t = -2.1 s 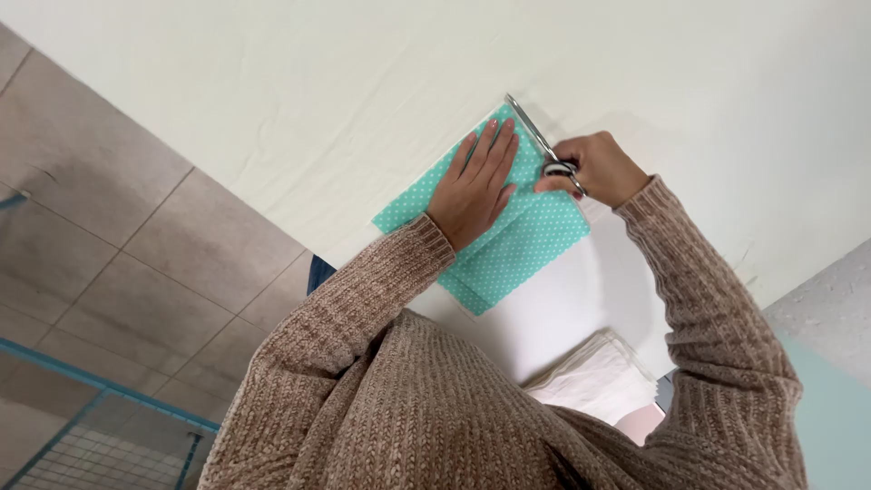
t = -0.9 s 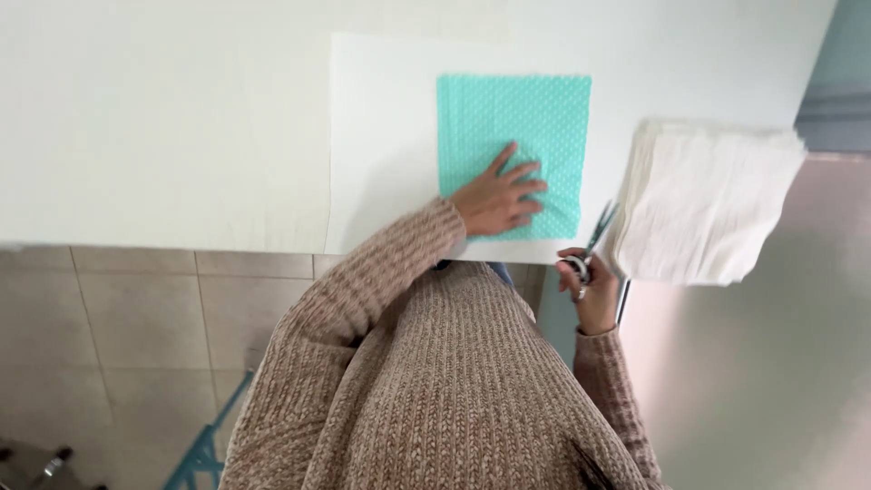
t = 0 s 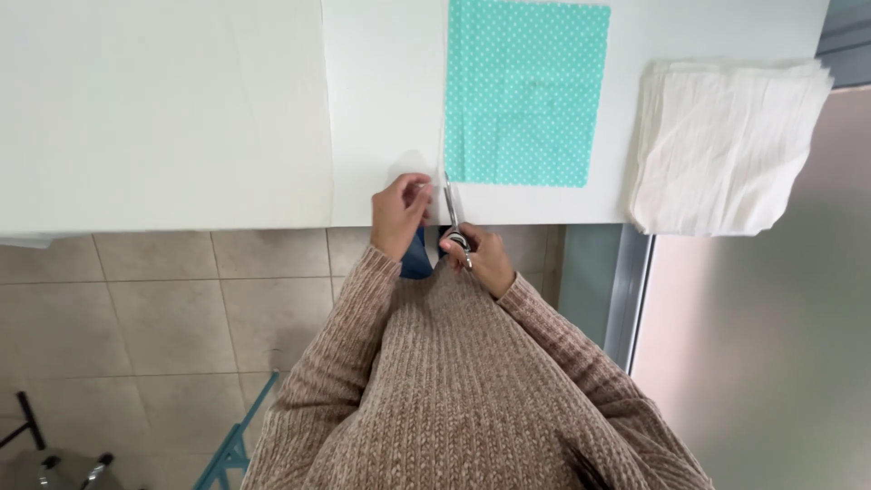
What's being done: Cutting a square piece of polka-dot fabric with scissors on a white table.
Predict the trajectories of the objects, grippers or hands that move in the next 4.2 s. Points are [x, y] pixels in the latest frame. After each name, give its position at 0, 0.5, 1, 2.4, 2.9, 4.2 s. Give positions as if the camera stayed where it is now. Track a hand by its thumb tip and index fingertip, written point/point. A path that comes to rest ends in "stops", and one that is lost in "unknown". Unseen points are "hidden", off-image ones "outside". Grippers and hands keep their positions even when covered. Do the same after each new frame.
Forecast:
metal scissors: [455, 225] [465, 228] [465, 225] [461, 195] [463, 188] [547, 193]
left hand: [431, 187]/[430, 182] [453, 196]/[454, 201] [449, 189]/[452, 192] [447, 191]/[451, 194] [450, 200]/[451, 205] [469, 186]/[469, 187]
right hand: [441, 244]/[445, 245] [451, 247]/[457, 256] [447, 245]/[460, 260] [445, 213]/[456, 234] [447, 205]/[460, 230] [519, 201]/[520, 215]

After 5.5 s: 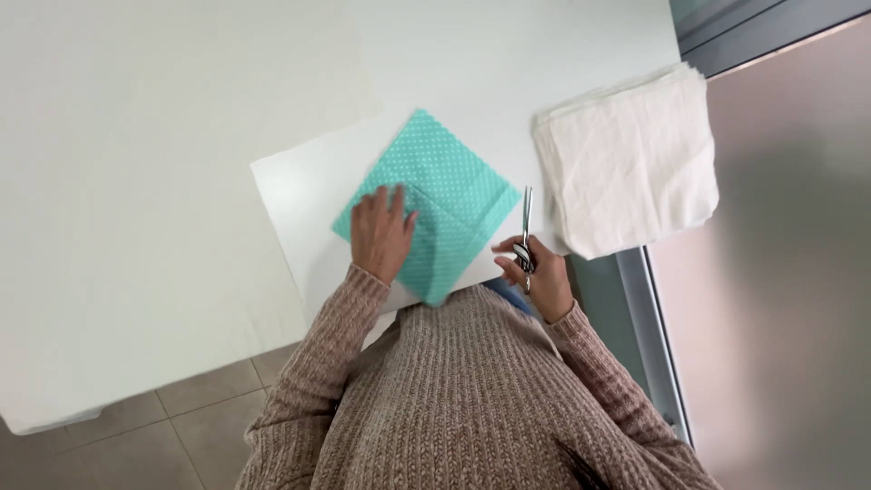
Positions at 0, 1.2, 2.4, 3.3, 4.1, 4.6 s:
turquoise polka-dot fabric square: [429, 206] [317, 162] stops
metal scissors: [525, 240] [481, 262] [476, 247] [473, 233] [468, 228] [489, 195]
left hand: [415, 210]/[400, 186] [448, 201]/[426, 164] [448, 200]/[421, 162] [442, 199]/[421, 165] stops
right hand: [497, 260]/[502, 245] [466, 283]/[476, 281] [459, 270]/[477, 275] [459, 259]/[473, 264] [452, 253]/[466, 258] [481, 209]/[492, 203]

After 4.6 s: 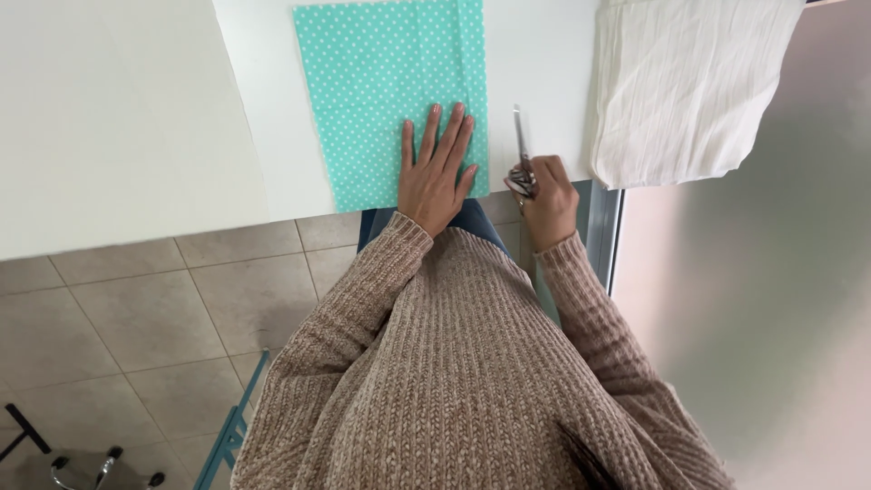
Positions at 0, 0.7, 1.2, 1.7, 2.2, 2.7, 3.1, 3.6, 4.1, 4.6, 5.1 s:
turquoise polka-dot fabric square: [396, 102] [396, 102] [395, 110] [476, 115] [525, 98] [493, 104] [453, 132] [434, 141] stops
metal scissors: [523, 158] outside outside [640, 188] [524, 267] [556, 230] [522, 147] [526, 270] [520, 247] [521, 248] [521, 239]
left hand: [477, 160]/[472, 116] [477, 138]/[455, 89] [461, 145]/[483, 107] [506, 176]/[524, 154] [427, 173]/[430, 158] [434, 184]/[458, 169] [450, 215]/[476, 202] [500, 205]/[516, 173] stops
right hand: [509, 172]/[523, 168] outside outside [609, 208]/[618, 172] [501, 274]/[510, 273] [530, 225]/[541, 205] [499, 154]/[521, 116] [502, 286]/[511, 280] [490, 262]/[498, 264] [488, 264]/[496, 270] [489, 254]/[496, 262]

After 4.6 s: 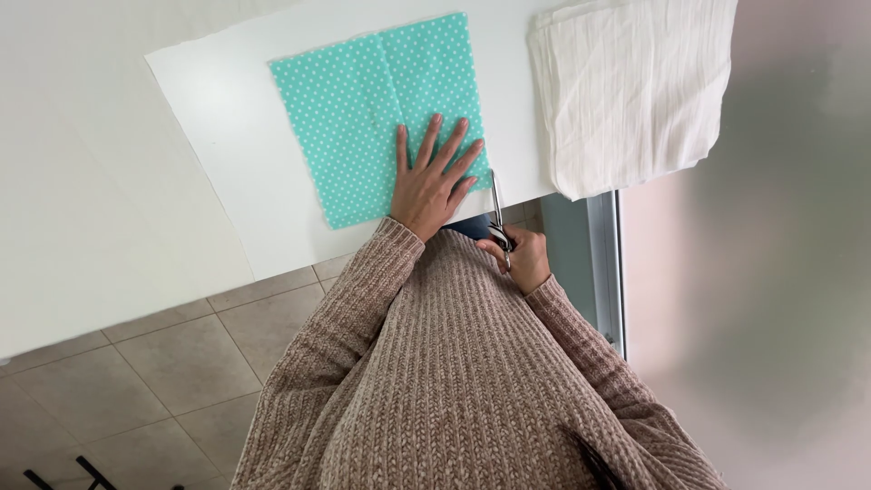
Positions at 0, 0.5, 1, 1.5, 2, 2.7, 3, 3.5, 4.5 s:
turquoise polka-dot fabric square: [384, 121] [384, 121] [384, 121] [384, 121] [384, 121] [375, 103] [371, 105] [429, 150] [572, 124]
metal scissors: [499, 220] [496, 211] [495, 203] [537, 190] [577, 175] [498, 39] [449, 54] stops
right hand: [478, 244]/[489, 249] [477, 234]/[487, 242] [473, 228]/[485, 232] [506, 210]/[518, 215] [534, 196]/[541, 195] [480, 91]/[482, 53] [418, 64]/outside [516, 171]/[515, 156] [595, 120]/[604, 110]

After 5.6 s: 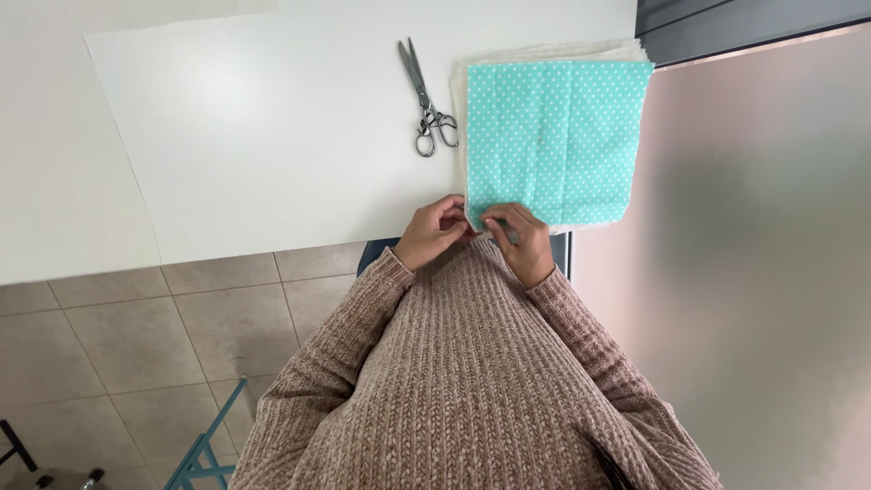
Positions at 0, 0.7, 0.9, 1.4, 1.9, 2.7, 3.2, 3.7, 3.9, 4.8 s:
turquoise polka-dot fabric square: [553, 143] [554, 137] [548, 142] [535, 163] [341, 178] [298, 164] [291, 152] [299, 163] [296, 161] [213, 167]
white fabric square: hidden hidden [476, 222] [667, 154] stops
large cream fabric sheet: [57, 136] [57, 136] [57, 136] [57, 136] [57, 136] [3, 122] [20, 101] [49, 121] [60, 125] [42, 93]
left hand: [465, 225]/[473, 205] [471, 229]/[475, 197] [461, 231]/[463, 201] [493, 156]/[493, 157] [277, 161]/[279, 180] [257, 145]/[235, 95] [251, 133]/[228, 84] [256, 144]/[234, 96] [253, 143]/[229, 92] [152, 178]/[126, 157]
right hand: [486, 221]/[486, 219] [474, 229]/[481, 216] [494, 210]/[498, 209] [483, 231]/[482, 222] [421, 194]/[422, 184] [342, 22]/[349, 18] [322, 50]/[322, 41] [369, 70]/[377, 67] [459, 193]/[463, 189] [369, 95]/[361, 53]

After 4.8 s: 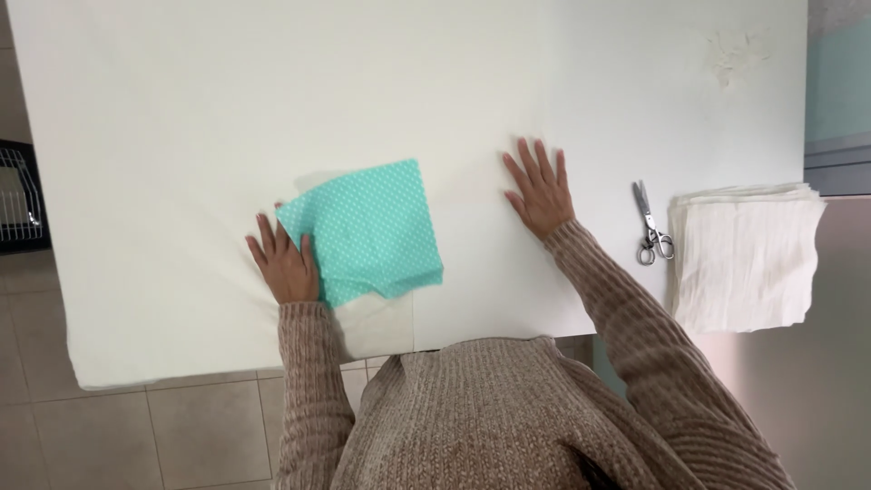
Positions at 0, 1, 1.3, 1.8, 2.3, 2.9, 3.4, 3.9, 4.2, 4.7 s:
turquoise polka-dot fabric square: [367, 231] [414, 337] [508, 413] [507, 357] [543, 331] [512, 273] [509, 280] [514, 281] [513, 276] [516, 285]
large cream fabric sheet: [279, 163] [369, 277] [383, 306] stops
left hand: [310, 233]/[292, 212] [353, 337]/[345, 306] [533, 468]/[551, 434] [476, 314]/[485, 309] [479, 304]/[487, 314] [464, 268]/[458, 257] [466, 315]/[449, 284] [462, 318]/[446, 281] [464, 317]/[445, 280] [467, 301]/[443, 260]
right hand: [505, 189]/[503, 155] [567, 296]/[569, 257] [560, 391]/[559, 311] [568, 349]/[559, 296] [614, 329]/[610, 311] [558, 238]/[570, 210] [569, 300]/[588, 264] [570, 317]/[594, 276] [572, 319]/[596, 277] [570, 293]/[593, 259]

